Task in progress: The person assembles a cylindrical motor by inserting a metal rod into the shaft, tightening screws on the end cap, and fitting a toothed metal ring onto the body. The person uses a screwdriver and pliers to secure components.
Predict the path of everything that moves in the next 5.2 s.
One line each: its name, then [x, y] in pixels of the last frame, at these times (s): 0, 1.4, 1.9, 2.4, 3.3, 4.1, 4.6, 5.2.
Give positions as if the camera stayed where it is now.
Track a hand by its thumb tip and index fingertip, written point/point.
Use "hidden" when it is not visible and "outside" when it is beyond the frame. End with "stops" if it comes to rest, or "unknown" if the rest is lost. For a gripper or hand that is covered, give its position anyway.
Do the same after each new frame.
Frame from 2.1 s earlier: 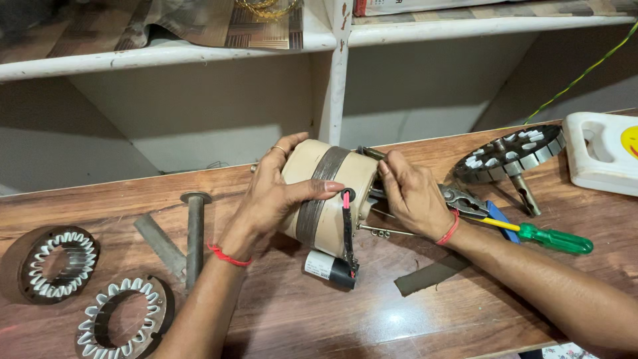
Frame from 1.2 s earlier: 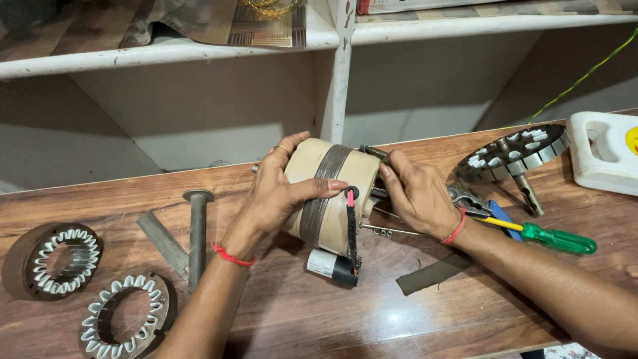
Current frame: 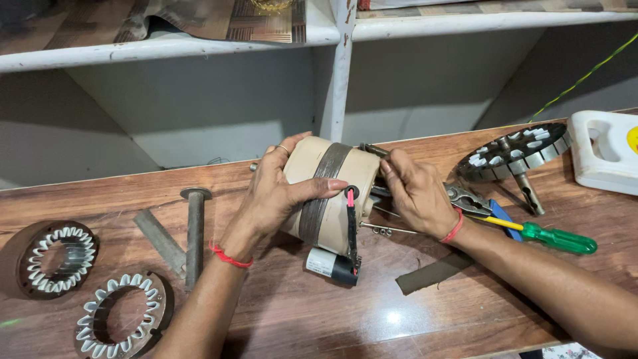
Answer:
beige cylindrical motor with capacitor: [329, 197] [324, 196] [327, 201] [330, 198] [323, 199] [329, 201] [323, 209] [331, 200]
long thin metal bolt: [388, 212] hidden hidden hidden [301, 143] [306, 135] [293, 151] [287, 132]
left hand: [336, 185]/[315, 138] [292, 149]/[307, 135] [299, 157]/[299, 145] [341, 168]/[320, 124] [274, 165]/[292, 151] [297, 153]/[308, 161] [294, 159]/[290, 173] [292, 152]/[296, 155]
right hand: [385, 164]/[393, 171] [379, 219]/[390, 203] [388, 228]/[392, 205] [415, 175]/[416, 171] [377, 172]/[364, 154] [377, 188]/[375, 149] [378, 187]/[366, 158] [338, 266]/[386, 152]

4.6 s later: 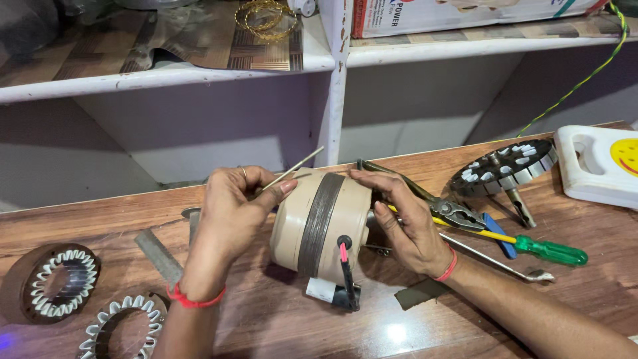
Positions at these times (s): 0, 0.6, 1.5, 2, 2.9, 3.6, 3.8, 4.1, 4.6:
beige cylindrical motor with capacitor: [321, 226] [327, 218] [345, 230] [347, 235] [371, 217] stops
long thin metal bolt: [291, 171] [284, 151] [313, 154] [304, 148] [294, 198] [281, 179] [286, 180] [291, 187] [316, 226]
left hand: [292, 179]/[288, 192] [291, 171]/[294, 174] [299, 172]/[311, 187] [302, 171]/[308, 182] [282, 206]/[280, 199] [276, 185]/[278, 175] [283, 183]/[282, 172] [286, 193]/[287, 196] [309, 234]/[310, 229]
right hand: [374, 204]/[362, 176] [337, 283]/[380, 170] [397, 239]/[357, 165] [390, 205]/[352, 163] [409, 171]/[374, 158] stops

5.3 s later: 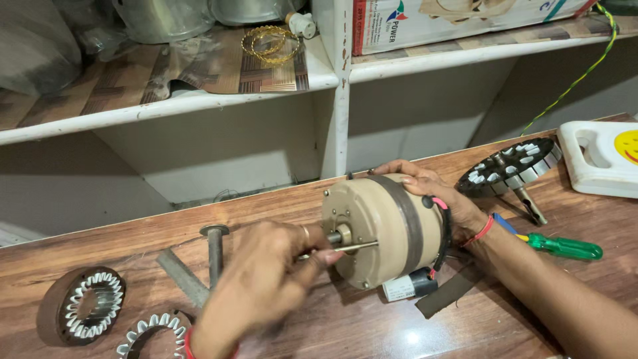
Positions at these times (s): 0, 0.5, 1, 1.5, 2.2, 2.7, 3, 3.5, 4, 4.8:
beige cylindrical motor with capacitor: [385, 229] [384, 230] [401, 226] [413, 233] [417, 246] [417, 246] [417, 246] [372, 238] [349, 241] [344, 242]
long thin metal bolt: [341, 249] [339, 249] [322, 244] [319, 260] [271, 253] [452, 175] [440, 138] [441, 185] hidden hidden
left hand: [331, 254]/[323, 259] [323, 263]/[317, 254] [304, 252]/[310, 246] [304, 273]/[305, 273] [251, 260]/[250, 266] [397, 184]/[402, 177] [444, 225]/[366, 147] [372, 210]/[341, 185] [337, 207]/[327, 188] [338, 209]/[322, 192]
right hand: [404, 180]/[375, 173] [403, 178]/[392, 182] [433, 190]/[384, 168] [420, 235]/[394, 192] [472, 142]/[412, 157] [428, 192]/[419, 177] [442, 159]/[457, 160] [443, 202]/[463, 207] [457, 247]/[453, 238] [407, 267]/[399, 262]

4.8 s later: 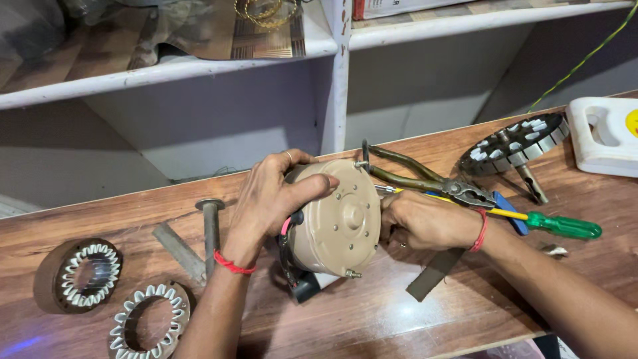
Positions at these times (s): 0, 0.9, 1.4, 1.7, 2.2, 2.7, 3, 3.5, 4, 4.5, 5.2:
left hand: [328, 185]/[314, 169] [346, 185]/[321, 170] [348, 183]/[323, 168] [349, 185]/[323, 170] [350, 188]/[323, 173] [347, 187]/[323, 173] stops
right hand: [398, 246]/[391, 241] [362, 162]/[380, 168] [374, 176]/[378, 165] [370, 166]/[386, 166] [370, 169]/[382, 169] [369, 170]/[382, 168] [374, 176]/[377, 160] [375, 170]/[384, 173] [374, 169]/[383, 168] stops

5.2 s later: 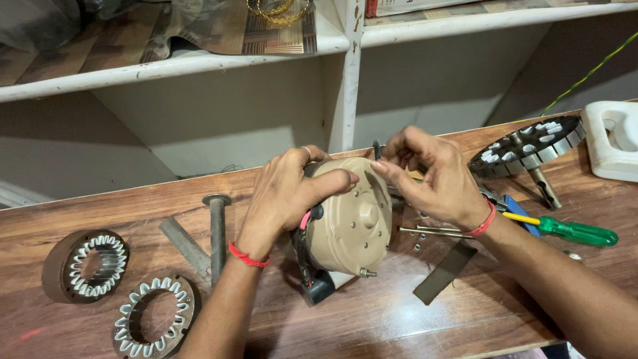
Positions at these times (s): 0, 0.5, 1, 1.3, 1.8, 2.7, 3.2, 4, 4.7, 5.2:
right hand: [382, 166]/[392, 161] [384, 166]/[393, 167] [378, 166]/[387, 165] [382, 164]/[391, 164] [387, 164]/[395, 167] [386, 165]/[392, 162] [382, 174]/[385, 157] [384, 163]/[396, 175] [380, 160]/[393, 174] [441, 218]/[413, 217]

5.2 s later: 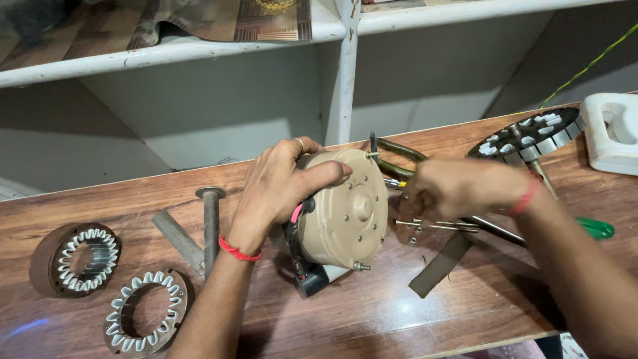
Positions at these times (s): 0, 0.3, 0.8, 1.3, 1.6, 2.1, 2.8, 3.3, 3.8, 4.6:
left hand: [342, 172]/[321, 158] [338, 171]/[320, 158] [336, 170]/[320, 160] [342, 173]/[320, 158] [343, 174]/[320, 159] [344, 173]/[321, 157] [352, 179]/[326, 158] [354, 180]/[326, 161] [357, 179]/[322, 156] [336, 147]/[316, 172]
right hand: [438, 211]/[410, 210] [426, 222]/[418, 214] [386, 178]/[392, 172] [370, 162]/[367, 152] [372, 161]/[376, 152] [391, 166]/[368, 146] [383, 170]/[380, 155] [389, 169]/[385, 162] [389, 169]/[384, 162] [412, 231]/[400, 215]

